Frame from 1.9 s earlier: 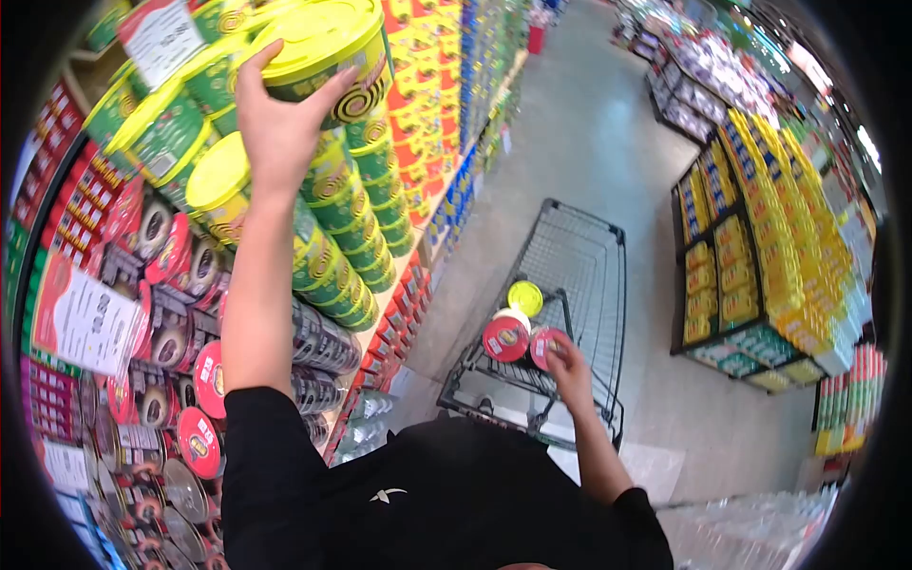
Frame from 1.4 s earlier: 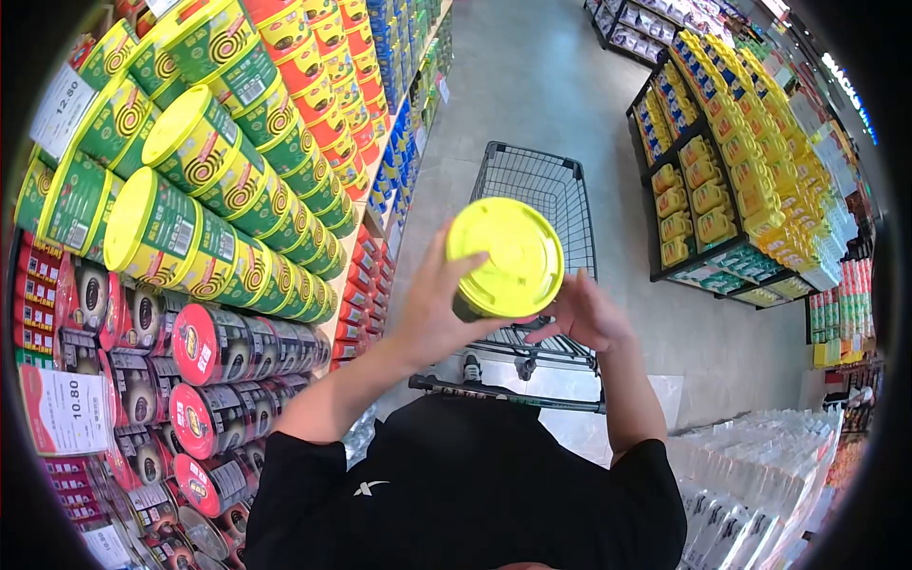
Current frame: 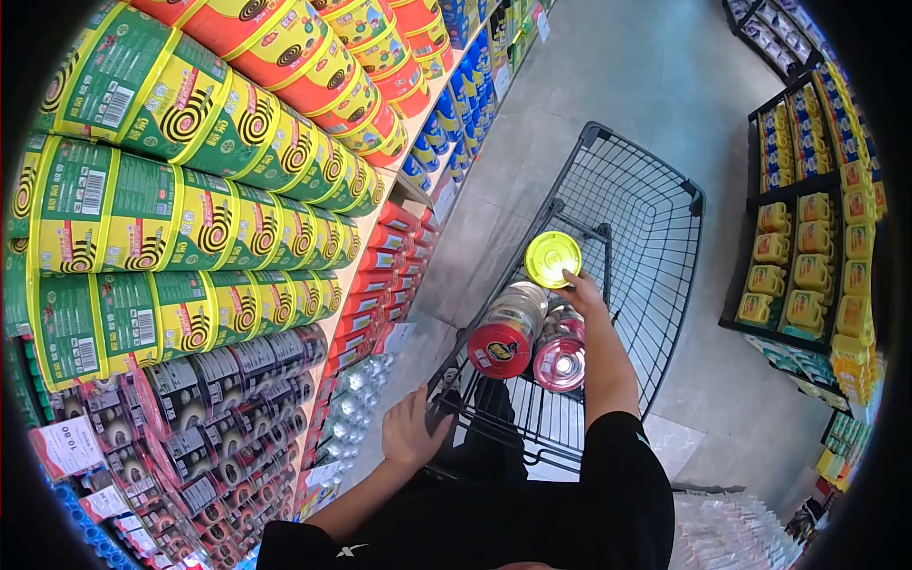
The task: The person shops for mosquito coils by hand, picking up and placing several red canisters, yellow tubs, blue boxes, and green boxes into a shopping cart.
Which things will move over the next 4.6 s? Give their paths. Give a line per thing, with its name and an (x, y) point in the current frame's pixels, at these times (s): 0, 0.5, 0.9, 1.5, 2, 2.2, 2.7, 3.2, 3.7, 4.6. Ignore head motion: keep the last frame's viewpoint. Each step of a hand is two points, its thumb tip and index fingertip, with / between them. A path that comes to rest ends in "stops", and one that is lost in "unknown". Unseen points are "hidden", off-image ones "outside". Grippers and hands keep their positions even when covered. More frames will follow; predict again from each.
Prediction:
black wire shopping cart: (591, 292) (587, 302) (583, 339) (572, 351) (580, 321) (584, 307) (609, 231) (617, 178) (601, 164) (605, 167)
green and yellow mosquito coil tub: (553, 261) (550, 265) (542, 293) (529, 307) (541, 272) (547, 256) (573, 183) (573, 139) stops
left hand: (448, 420)/(422, 385) (448, 420)/(421, 387) (436, 421)/(412, 385) (414, 415)/(412, 397) (423, 377)/(420, 357) (427, 367)/(422, 348) (458, 300)/(450, 283) (469, 244)/(457, 231) (366, 96)/(282, 46) unknown
right hand: (565, 270)/(564, 265) (560, 275)/(572, 270) (622, 395)/(642, 376) (611, 488)/(610, 492) (623, 466)/(624, 469) (634, 452)/(635, 455) (680, 385)/(676, 392) (693, 330)/(692, 339) stops

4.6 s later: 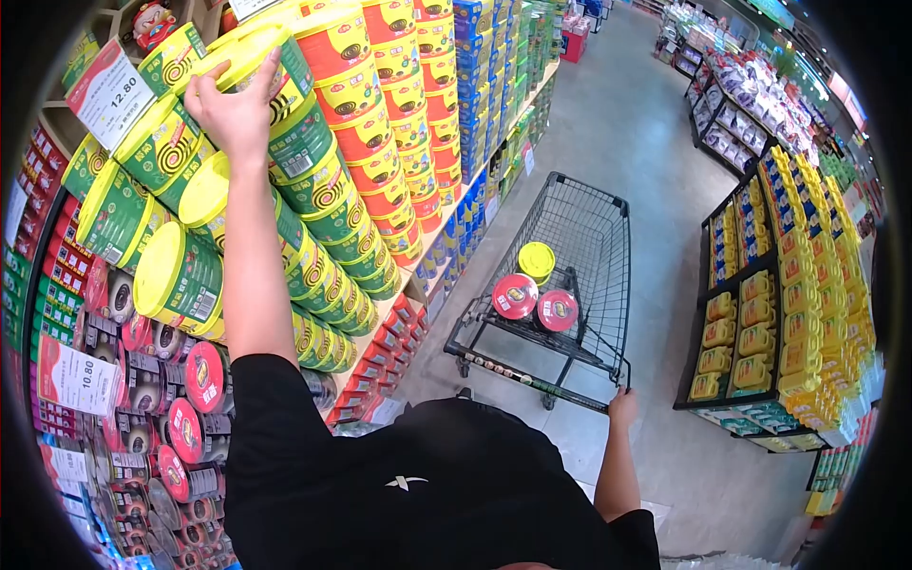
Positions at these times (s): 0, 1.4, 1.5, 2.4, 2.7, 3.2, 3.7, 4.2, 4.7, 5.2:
black wire shopping cart: (560, 278) (567, 260) (567, 261) (572, 233) (569, 231) (570, 235) (568, 247) (571, 258) (574, 244) (591, 220)
green and yellow mosquito coil tub: (259, 78) (577, 338) (587, 329) (550, 239) (543, 246) (537, 252) (539, 237) (542, 231) (549, 215) (563, 198)
left hand: (278, 56)/(223, 66) (485, 328)/(473, 297) (482, 330)/(469, 300) (478, 320)/(461, 305) (477, 322)/(461, 308) (476, 322)/(462, 309) (477, 318)/(463, 307) (479, 299)/(467, 289) (485, 269)/(473, 260) (501, 249)/(487, 242)
right hand: (621, 388)/(623, 395) (599, 354)/(583, 348) (609, 346)/(592, 341) (560, 244)/(556, 248) (551, 252)/(549, 253) (543, 261)/(541, 264) (579, 300)/(586, 292) (584, 356)/(586, 377) (590, 328)/(590, 348) (600, 304)/(603, 322)

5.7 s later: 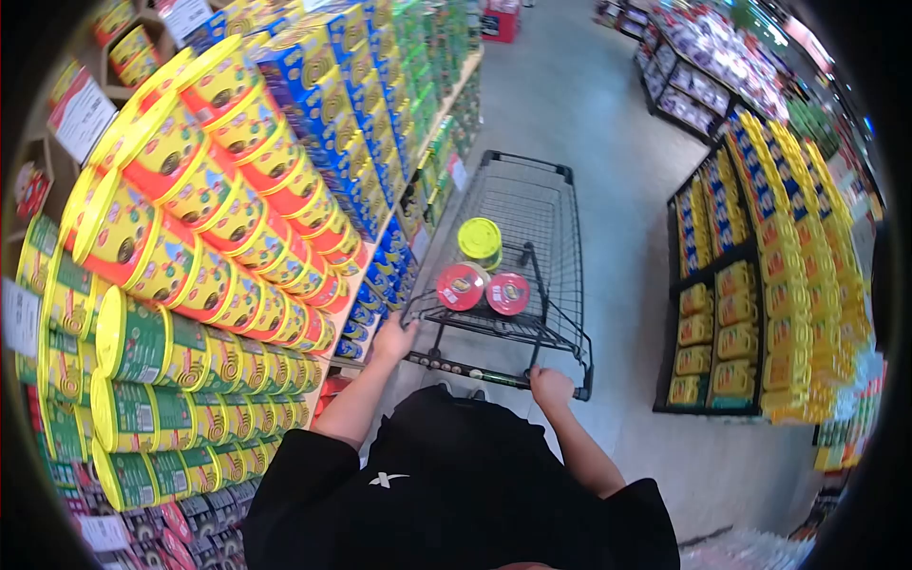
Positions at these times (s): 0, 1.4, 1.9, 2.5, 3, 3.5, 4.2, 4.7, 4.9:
black wire shopping cart: (513, 264) (502, 269) (506, 261) (506, 261) (506, 261) (503, 255) (511, 226) stops
red and yellow mosquito coil tub: (110, 228) (104, 225) (424, 315) (490, 353) (472, 353) (537, 294) (532, 241) (523, 255) (520, 260)
left hand: (417, 322)/(398, 312) (104, 229)/(70, 250) (429, 376)/(380, 311) (459, 373)/(444, 312) (447, 357)/(445, 322) (424, 332)/(403, 306) (418, 323)/(399, 307) stops
right hand: (536, 366)/(542, 381) (535, 369)/(542, 382) (494, 321)/(468, 312) (513, 356)/(504, 349) (495, 361)/(492, 354) (555, 305)/(547, 304) (540, 243)/(540, 246) (530, 257)/(531, 260) (527, 262)/(529, 263)

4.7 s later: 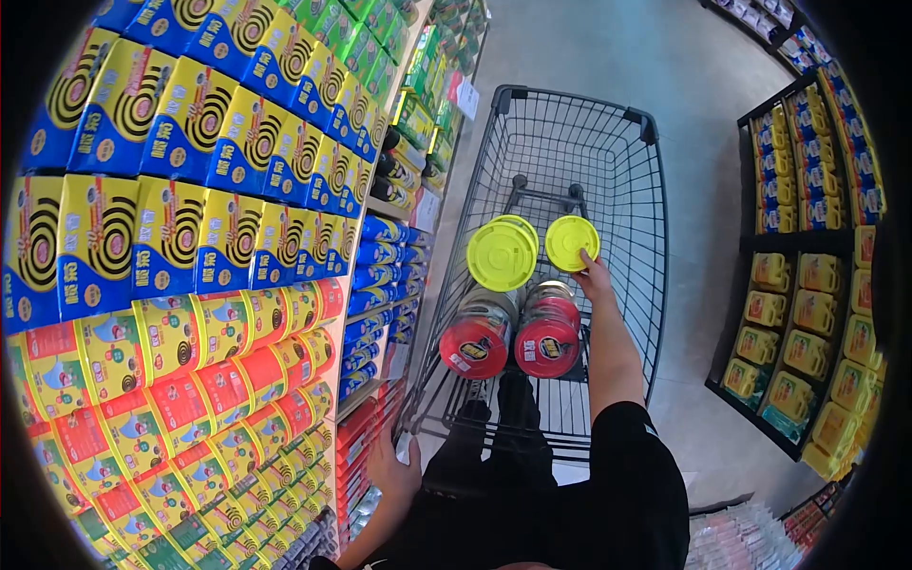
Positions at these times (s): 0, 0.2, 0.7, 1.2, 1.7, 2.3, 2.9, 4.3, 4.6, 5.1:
black wire shopping cart: (549, 264) (548, 258) (551, 261) (531, 325) (520, 352) (527, 365) (494, 483) (553, 286) (550, 273) (549, 272)
red and yellow mosquito coil tub: (571, 244) (566, 249) (567, 256) (561, 266) (561, 266) (561, 266) (561, 266) (561, 266) hidden hidden
red and yellow mosquito coil tub: (46, 373) (46, 373) (46, 373) (46, 373) (46, 373) (44, 407) (170, 524) (580, 253) (571, 253) (566, 255)
left hand: (412, 440)/(387, 422) (414, 442)/(388, 423) (413, 443)/(388, 424) (412, 450)/(382, 432) (197, 554)/(149, 547) unknown
right hand: (582, 250)/(583, 247) (578, 254)/(580, 249) (579, 263)/(580, 256) (589, 328)/(606, 305) (537, 483)/(542, 470) (534, 485)/(537, 470) (467, 536)/(475, 508) (598, 267)/(596, 259) (587, 266)/(586, 255) (583, 266)/(584, 253)

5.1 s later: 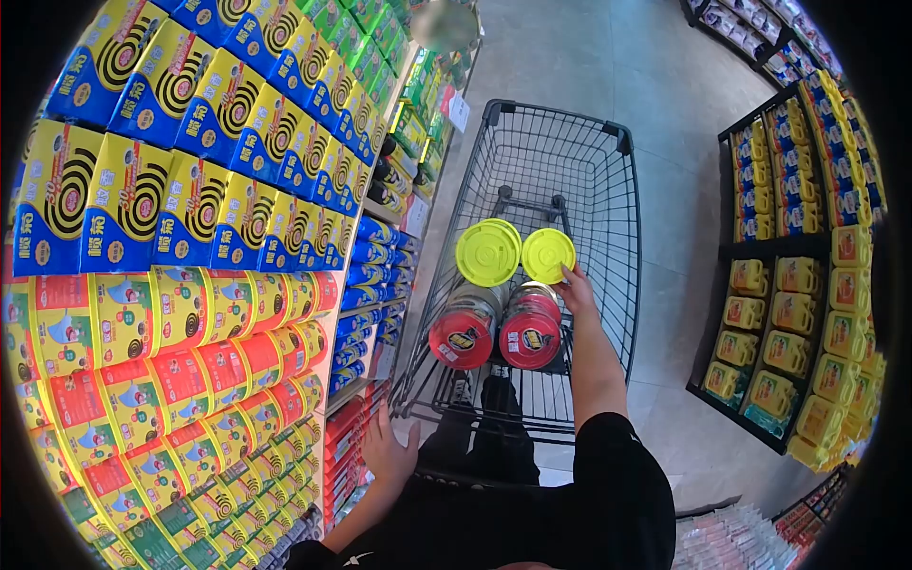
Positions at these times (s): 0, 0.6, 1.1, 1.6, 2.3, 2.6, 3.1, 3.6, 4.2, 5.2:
black wire shopping cart: (532, 268) (537, 273) (526, 322) (516, 342) (527, 339) (527, 336) (534, 342) (534, 342) (534, 342) (532, 276)
red and yellow mosquito coil tub: hidden hidden hidden hidden hidden hidden hidden (418, 528) (538, 440) (554, 254)
left hand: (415, 427)/(381, 401) (416, 431)/(380, 406) (359, 468)/(310, 438) unknown
right hand: (563, 266)/(564, 255) (595, 312)/(604, 300) (549, 466)/(555, 461) (547, 470)/(552, 464) (548, 469)/(554, 462) (549, 470)/(554, 462) (541, 466)/(556, 451) (472, 549)/(457, 510) (569, 467)/(561, 431) (563, 266)/(576, 253)

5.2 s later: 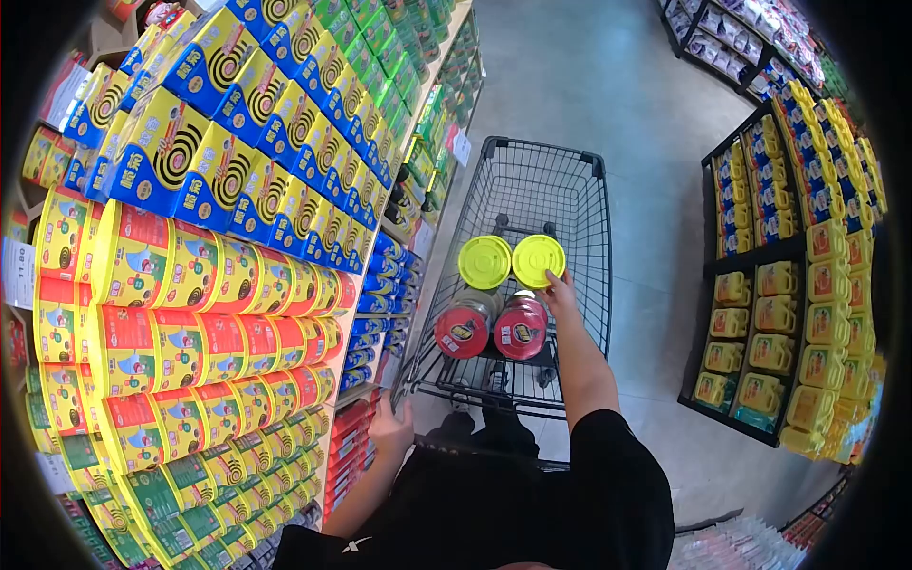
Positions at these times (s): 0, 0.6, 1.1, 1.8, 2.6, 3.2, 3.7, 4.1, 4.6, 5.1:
black wire shopping cart: (520, 278) (520, 279) (527, 286) (507, 319) (516, 315) (521, 296) (554, 222) (587, 173) (612, 147) (620, 140)
green and yellow mosquito coil tub: (483, 262) (483, 262) (483, 262) (483, 262) (483, 262) (488, 239) (508, 192) (528, 163) (555, 152) (571, 146)
red and yellow mosquito coil tub: (539, 261) (536, 273) (532, 276) (532, 276) (532, 276) (537, 257) (556, 204) (573, 166) (597, 145) (608, 136)
left hand: (408, 403)/(386, 390) (407, 402)/(390, 390) (407, 405)/(387, 393) (244, 446)/(206, 436) (412, 433)/(409, 408) (414, 404)/(414, 382) (450, 351)/(446, 329) (517, 339)/(524, 296) (592, 317)/(599, 284) (538, 249)/(531, 232)
right hand: (547, 271)/(559, 262) (544, 287)/(556, 274) (567, 309)/(578, 300) (526, 441)/(537, 444) (528, 457)/(538, 456) (538, 433)/(546, 431) (576, 371)/(583, 369) (641, 308)/(644, 306) (573, 245)/(588, 233) (608, 246)/(615, 238)

